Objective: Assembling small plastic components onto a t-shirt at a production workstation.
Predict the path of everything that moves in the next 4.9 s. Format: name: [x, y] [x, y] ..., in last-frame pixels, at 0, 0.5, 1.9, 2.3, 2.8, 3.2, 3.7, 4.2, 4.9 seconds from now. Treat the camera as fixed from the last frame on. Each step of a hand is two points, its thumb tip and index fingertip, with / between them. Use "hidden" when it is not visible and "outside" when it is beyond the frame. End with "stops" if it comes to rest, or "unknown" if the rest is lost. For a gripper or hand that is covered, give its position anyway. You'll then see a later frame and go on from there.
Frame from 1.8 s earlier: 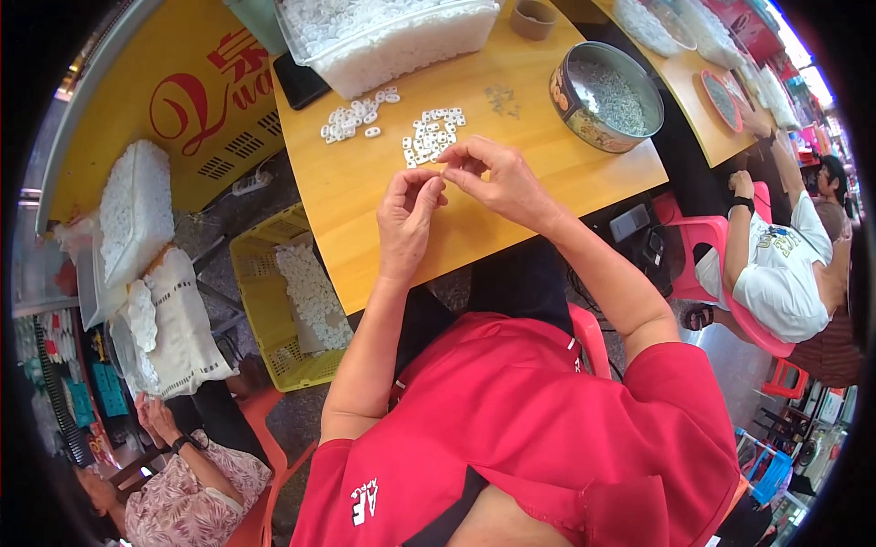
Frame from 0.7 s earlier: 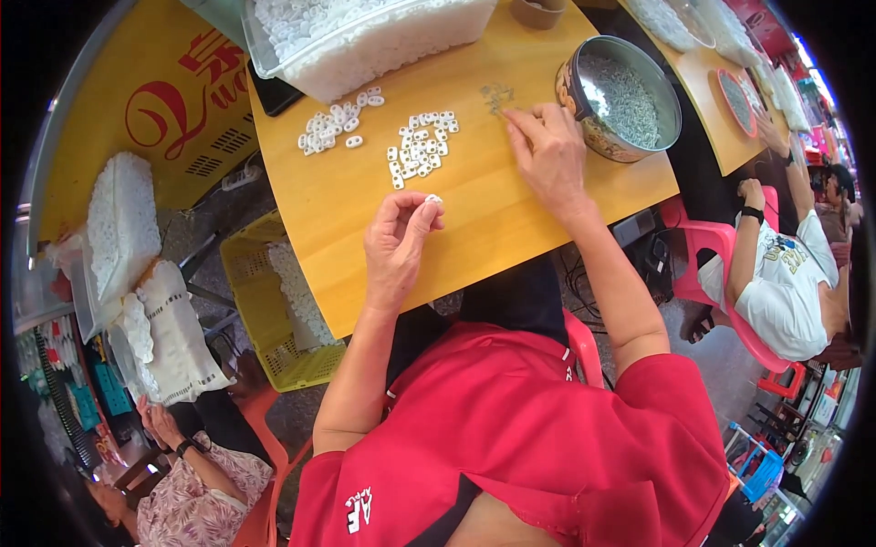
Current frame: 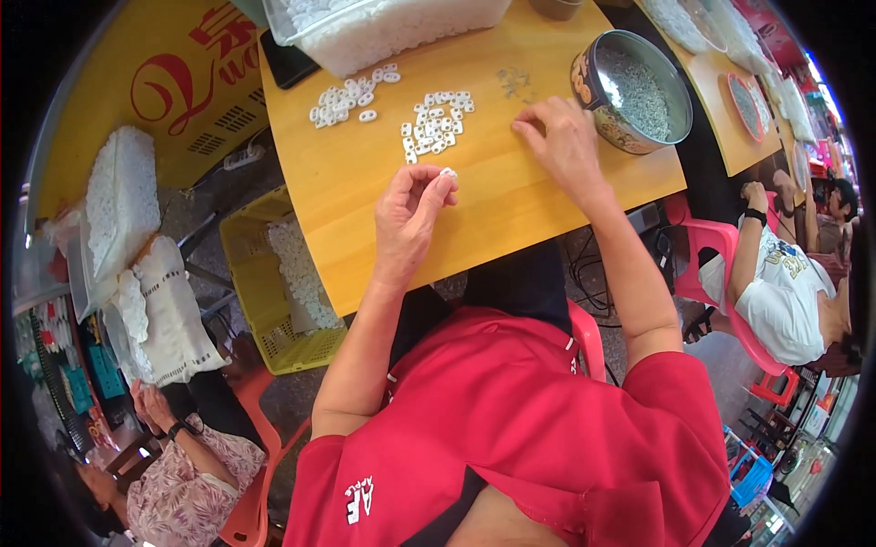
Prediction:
white plastic two-hole insert: [449, 174] [435, 166] hidden [432, 166] [433, 167] [433, 168] [434, 168] [436, 167] [445, 171]
small metal spring: hidden hidden hidden hidden hidden [527, 115] [501, 130] [462, 150] [449, 164]
right hand: [520, 123]/[527, 121] [529, 115]/[532, 108] [519, 111]/[521, 104] [548, 116]/[549, 108] [530, 114]/[536, 109] [532, 114]/[529, 116] [514, 131]/[496, 122] [474, 148]/[459, 142] [454, 166]/[442, 155]

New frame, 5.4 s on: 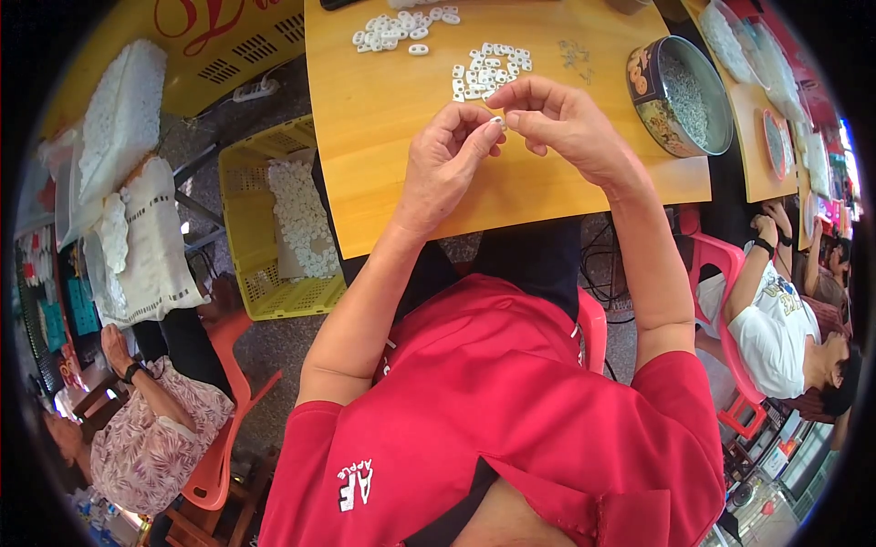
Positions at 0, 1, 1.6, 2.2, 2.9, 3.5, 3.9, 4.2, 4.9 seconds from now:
white plastic two-hole insert: [497, 122] [474, 110] [475, 107] [471, 106] [479, 106] [485, 117] [490, 121] [482, 117] [483, 118]
small metal spring: [502, 116] [480, 104] [482, 103] hidden hidden hidden hidden hidden hidden
left hand: [495, 125]/[495, 124] [471, 111]/[471, 112] [473, 111]/[472, 112] [470, 111]/[468, 114] [476, 112]/[479, 118] [478, 120]/[485, 134] stops
right hand: [505, 116]/[491, 104] [488, 103]/[483, 101] [489, 102]/[486, 105] [484, 102]/[481, 106] [495, 103]/[487, 106] [510, 119]/[511, 112] [505, 121]/[514, 120] [495, 118]/[499, 119] [497, 124]/[508, 124]

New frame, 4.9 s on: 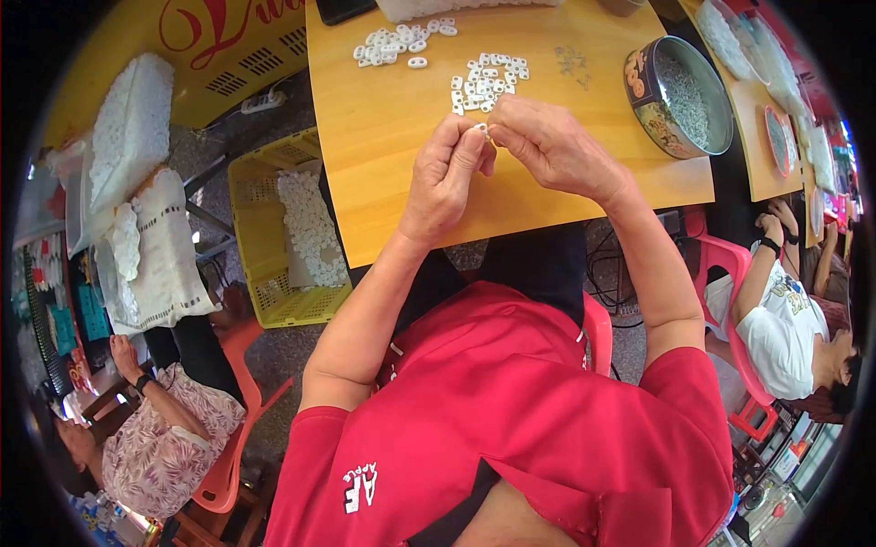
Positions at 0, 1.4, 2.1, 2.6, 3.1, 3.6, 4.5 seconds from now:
white plastic two-hole insert: [482, 129] [493, 135] [482, 135] [467, 118] [480, 126] [469, 120] [482, 126]
left hand: [479, 131]/[486, 146] [484, 138]/[490, 154] [473, 134]/[485, 152] [458, 116]/[471, 137] [470, 125]/[482, 143] [466, 121]/[477, 138] [475, 129]/[482, 141]
right hand: [495, 134]/[506, 134] [509, 136]/[518, 141] [492, 135]/[499, 140] [493, 118]/[499, 128] [493, 130]/[503, 128] [480, 122]/[491, 138] [499, 125]/[497, 121]

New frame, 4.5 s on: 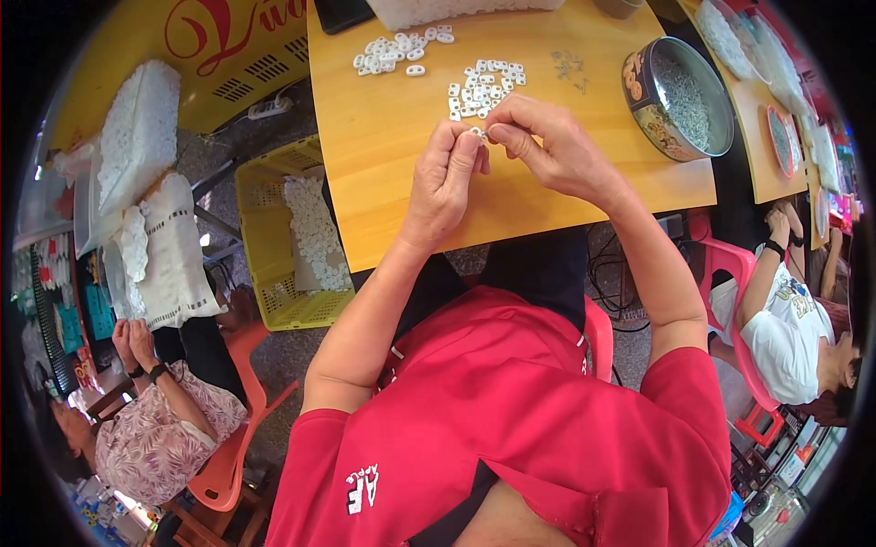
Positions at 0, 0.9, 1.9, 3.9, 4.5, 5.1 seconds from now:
white plastic two-hole insert: [478, 133] [464, 128] [471, 131] [454, 127] [445, 125] [459, 130]
left hand: [471, 136]/[478, 147] [460, 132]/[468, 146] [464, 134]/[474, 146] [441, 129]/[456, 138] [435, 126]/[457, 127] [453, 130]/[463, 137]
right hand: [494, 131]/[493, 127] [476, 134]/[488, 134] [483, 130]/[485, 132] [490, 111]/[475, 97] [480, 118]/[473, 105] [476, 113]/[479, 108]

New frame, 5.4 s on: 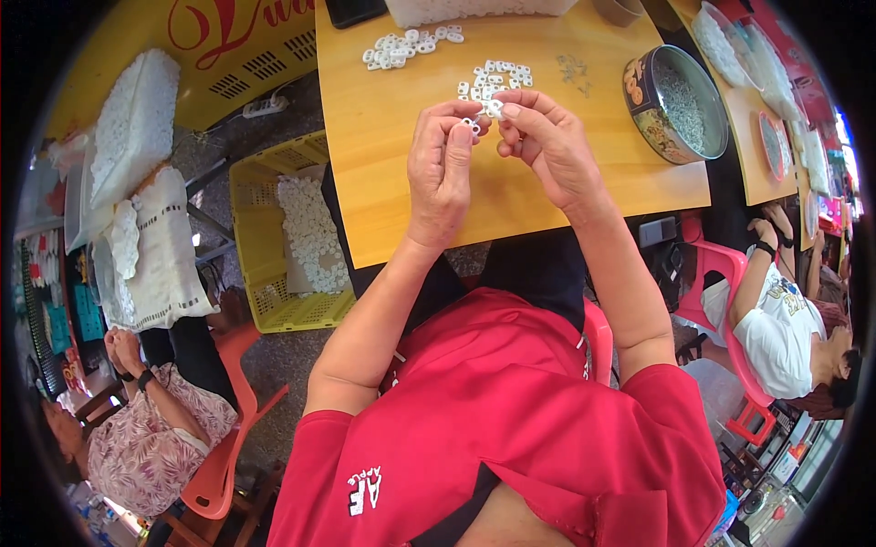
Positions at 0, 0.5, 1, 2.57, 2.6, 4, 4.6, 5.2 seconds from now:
white plastic two-hole insert: [471, 126] [478, 126] [479, 126] [479, 122] [479, 122] [468, 131] [467, 147] [471, 105]
white oval plastic shell: [494, 108] [490, 109] [490, 109] [483, 117] [483, 117] [468, 126] [469, 141] [474, 100]
left hand: [466, 125]/[477, 134] [471, 126]/[480, 136] [469, 127]/[482, 129] [472, 128]/[477, 138] [472, 128]/[477, 138] [466, 133]/[484, 102] [477, 150]/[492, 106] [446, 119]/[471, 89]
right hand: [508, 105]/[496, 99] [505, 110]/[489, 100] [506, 110]/[491, 98] [496, 122]/[485, 107] [496, 122]/[486, 107] [490, 122]/[469, 108] [486, 136]/[464, 129] [486, 103]/[463, 84]

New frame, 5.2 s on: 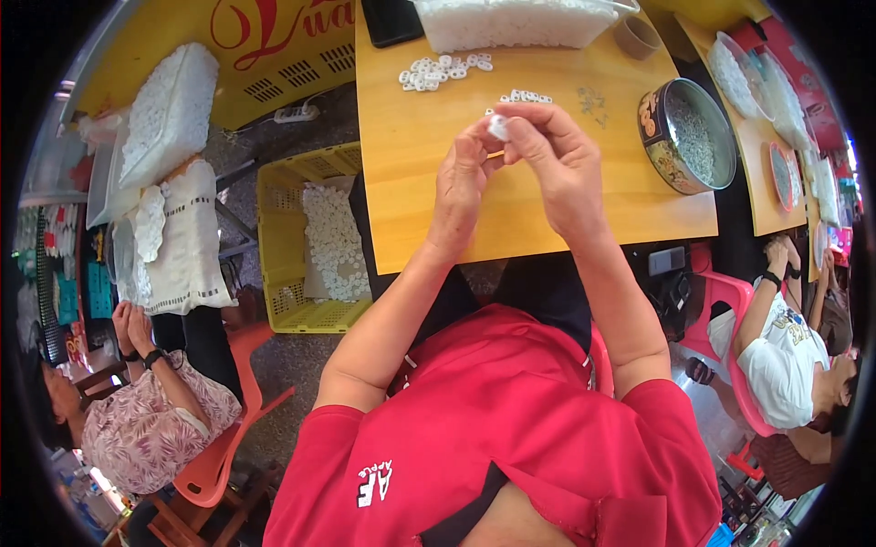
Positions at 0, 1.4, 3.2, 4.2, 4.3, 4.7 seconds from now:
left hand: [473, 142]/[497, 115] [424, 119]/[405, 80] [453, 153]/[444, 112] [445, 156]/[435, 116] [445, 150]/[435, 113] [447, 137]/[442, 102]
right hand: [510, 130]/[491, 112] [546, 120]/[541, 112] [546, 121]/[540, 114] unknown

